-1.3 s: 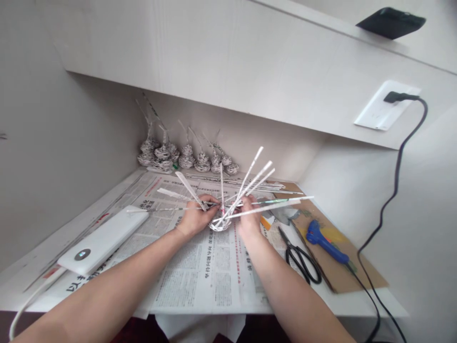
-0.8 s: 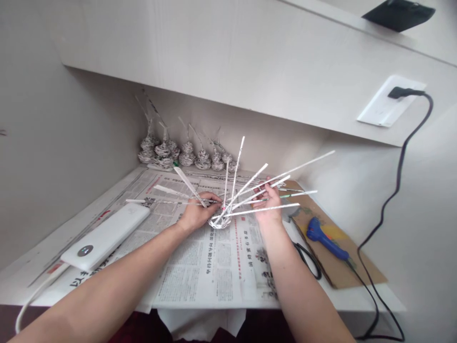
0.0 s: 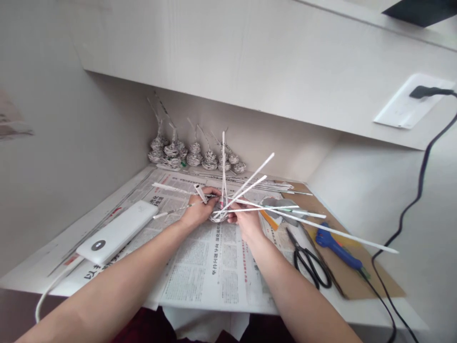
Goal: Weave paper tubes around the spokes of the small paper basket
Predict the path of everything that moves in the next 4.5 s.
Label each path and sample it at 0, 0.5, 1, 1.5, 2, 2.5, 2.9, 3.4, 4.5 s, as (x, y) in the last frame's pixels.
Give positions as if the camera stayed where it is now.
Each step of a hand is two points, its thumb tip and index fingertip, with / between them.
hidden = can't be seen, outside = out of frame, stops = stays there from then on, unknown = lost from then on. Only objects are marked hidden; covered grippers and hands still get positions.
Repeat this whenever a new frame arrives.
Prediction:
left hand: (216, 198)/(221, 197) (215, 201)/(220, 200) (219, 207)/(220, 201) (207, 214)/(215, 203) (218, 207)/(219, 205) (223, 209)/(220, 207) (222, 200)/(221, 200) (221, 202)/(222, 200) (223, 199)/(223, 201)

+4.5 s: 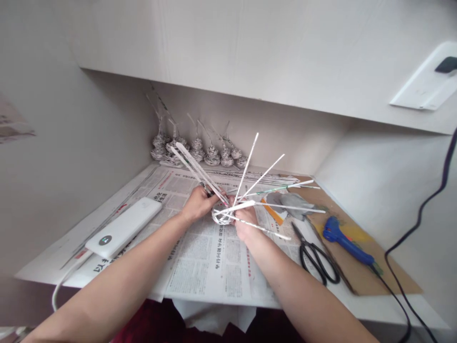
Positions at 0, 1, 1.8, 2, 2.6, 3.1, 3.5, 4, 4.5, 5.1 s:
small woven paper basket with spokes: (223, 215) (222, 214) (220, 214) (221, 211) (216, 208) (223, 215) (223, 215) (224, 216) stops
left hand: (224, 194)/(225, 196) (220, 197)/(226, 194) (226, 201)/(227, 200) (223, 198)/(226, 196) (217, 192)/(218, 189) (222, 199)/(225, 196) stops
right hand: (229, 197)/(229, 198) (230, 198)/(228, 198) (231, 197)/(228, 194) (232, 196)/(227, 197) (231, 197)/(231, 203) (226, 206)/(225, 205) (233, 199)/(233, 200) (232, 209)/(230, 209) (233, 204)/(232, 205) (243, 188)/(241, 193)

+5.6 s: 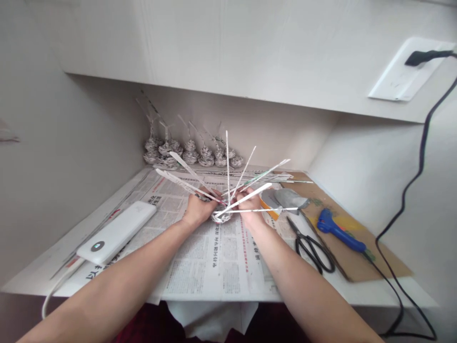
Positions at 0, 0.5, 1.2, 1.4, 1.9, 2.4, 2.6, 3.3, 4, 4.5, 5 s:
small woven paper basket with spokes: (222, 215) (221, 213) (219, 211) stops
left hand: (219, 199)/(220, 196) (219, 198)/(220, 195) (216, 199)/(223, 198) (217, 198)/(222, 198) (219, 200)/(218, 198) (219, 199)/(220, 199) (219, 197)/(218, 198) (217, 193)/(217, 197) (220, 202)/(218, 200) (211, 195)/(213, 193) (214, 200)/(217, 197)

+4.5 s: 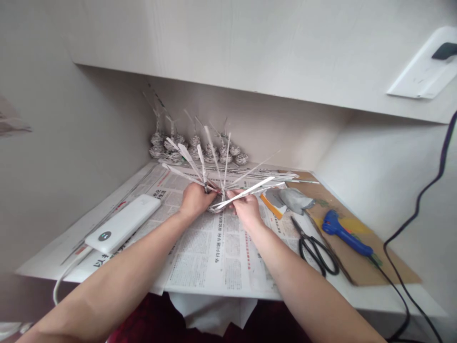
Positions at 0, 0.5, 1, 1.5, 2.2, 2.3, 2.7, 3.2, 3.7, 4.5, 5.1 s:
right hand: (228, 193)/(228, 194) (218, 205)/(222, 198) (228, 190)/(234, 192) (237, 188)/(241, 187) (232, 188)/(235, 191) (233, 188)/(234, 192) (229, 191)/(231, 191) (230, 194)/(233, 194) (232, 194)/(235, 193) (228, 195)/(233, 195) (230, 191)/(232, 191)

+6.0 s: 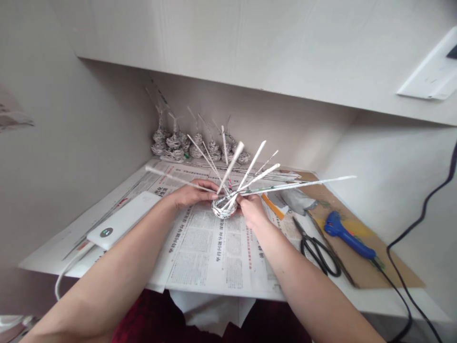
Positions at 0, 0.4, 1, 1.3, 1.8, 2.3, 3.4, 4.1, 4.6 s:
left hand: (220, 197)/(224, 192) (224, 200)/(225, 194) (229, 195)/(226, 191) (220, 189)/(221, 186) (220, 189)/(221, 190) (220, 191)/(222, 192) (224, 194)/(223, 195) stops

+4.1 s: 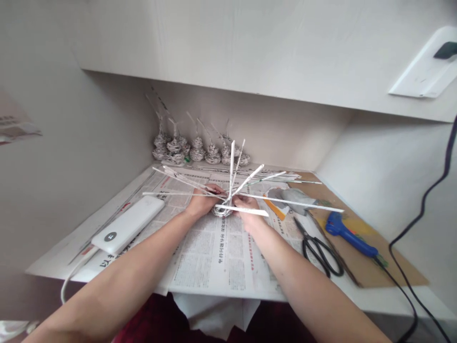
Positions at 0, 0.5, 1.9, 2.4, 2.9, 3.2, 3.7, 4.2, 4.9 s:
right hand: (229, 195)/(230, 195) (227, 195)/(226, 193) (239, 189)/(242, 188) (230, 195)/(233, 194) (231, 196)/(233, 195) (231, 195)/(232, 195) (231, 196)/(234, 197) (239, 193)/(237, 189) (228, 200)/(230, 200)

